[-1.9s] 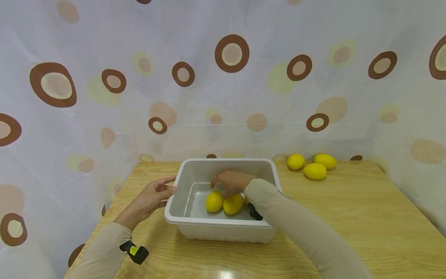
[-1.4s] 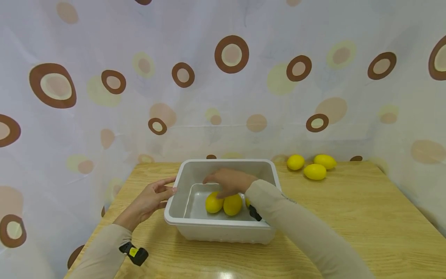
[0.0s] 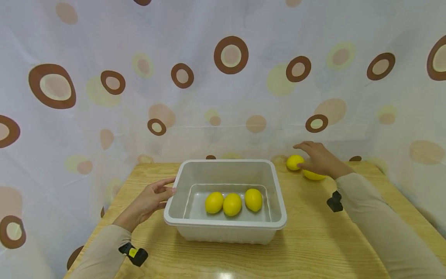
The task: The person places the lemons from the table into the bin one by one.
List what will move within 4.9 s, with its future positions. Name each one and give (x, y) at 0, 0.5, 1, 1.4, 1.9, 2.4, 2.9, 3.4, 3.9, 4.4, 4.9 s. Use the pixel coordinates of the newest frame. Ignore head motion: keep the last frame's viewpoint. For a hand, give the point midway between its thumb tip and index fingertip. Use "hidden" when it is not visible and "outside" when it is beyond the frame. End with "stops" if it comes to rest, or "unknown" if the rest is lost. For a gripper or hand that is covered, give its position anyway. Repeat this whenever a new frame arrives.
yellow lemon: (314, 174) (314, 174) (314, 174) (311, 174) (308, 176) (308, 176) (309, 176) (307, 173) (304, 159) (291, 146) (267, 138)
right hand: (298, 156) (307, 166) (305, 174) (307, 171) (309, 173) (307, 174) (309, 174) (306, 170) (305, 158) (290, 146) (267, 139)

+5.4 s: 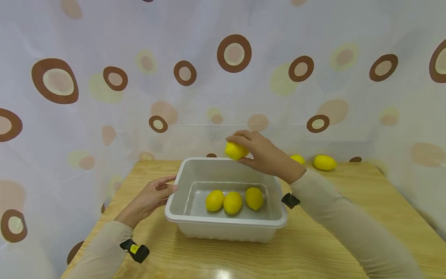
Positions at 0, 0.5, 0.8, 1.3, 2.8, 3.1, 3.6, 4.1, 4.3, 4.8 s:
yellow lemon: (237, 150) (215, 164) (209, 170) (203, 183) (199, 199) stops
right hand: (238, 151) (217, 166) (212, 171) (206, 183) (208, 193) (209, 193) (204, 186) (228, 152) (250, 142) (289, 148)

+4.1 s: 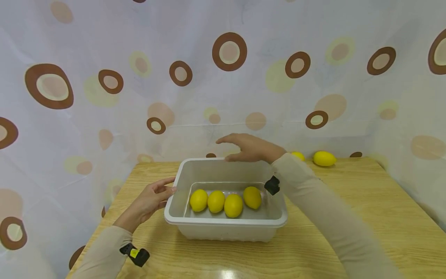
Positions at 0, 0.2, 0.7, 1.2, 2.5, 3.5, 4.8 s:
yellow lemon: (297, 157) (297, 157) (297, 157) (297, 157) (292, 163) (293, 166) (280, 139)
right hand: (226, 152) (248, 141) (287, 146) (296, 164) (293, 164) (292, 165) (277, 139)

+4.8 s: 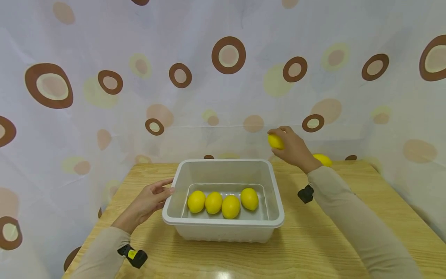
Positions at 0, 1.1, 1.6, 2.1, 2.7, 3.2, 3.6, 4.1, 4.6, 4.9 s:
yellow lemon: (277, 140) (238, 142) (222, 166) (227, 184) (231, 189) (232, 196) (233, 206) (235, 210) stops
yellow lemon: (231, 207) (231, 207) (231, 207) (231, 207) (231, 207) (236, 212) (240, 218) stops
right hand: (274, 141) (236, 145) (223, 171) (230, 186) (233, 191) (235, 190) (234, 191) (229, 189) (236, 158) (268, 143)

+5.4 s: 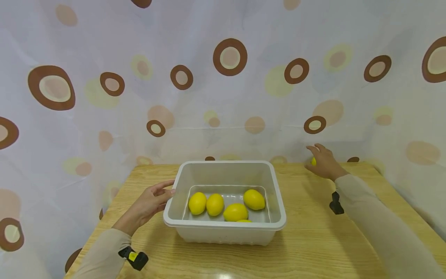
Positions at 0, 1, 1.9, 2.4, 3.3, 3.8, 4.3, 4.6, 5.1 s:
yellow lemon: (316, 162) (316, 162) (317, 167) (319, 169) (322, 172) (319, 171) (314, 156) (307, 147) (286, 139)
right hand: (307, 156) (317, 168) (318, 167) (315, 168) (320, 170) (318, 170) (312, 155) (306, 147) (285, 139)

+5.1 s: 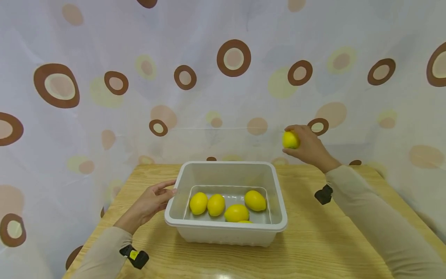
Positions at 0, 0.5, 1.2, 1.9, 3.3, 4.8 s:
yellow lemon: (291, 140) (266, 139) (230, 147) (226, 177) (237, 193) (236, 197)
right hand: (288, 141) (263, 141) (229, 151) (227, 180) (240, 194) (233, 190)

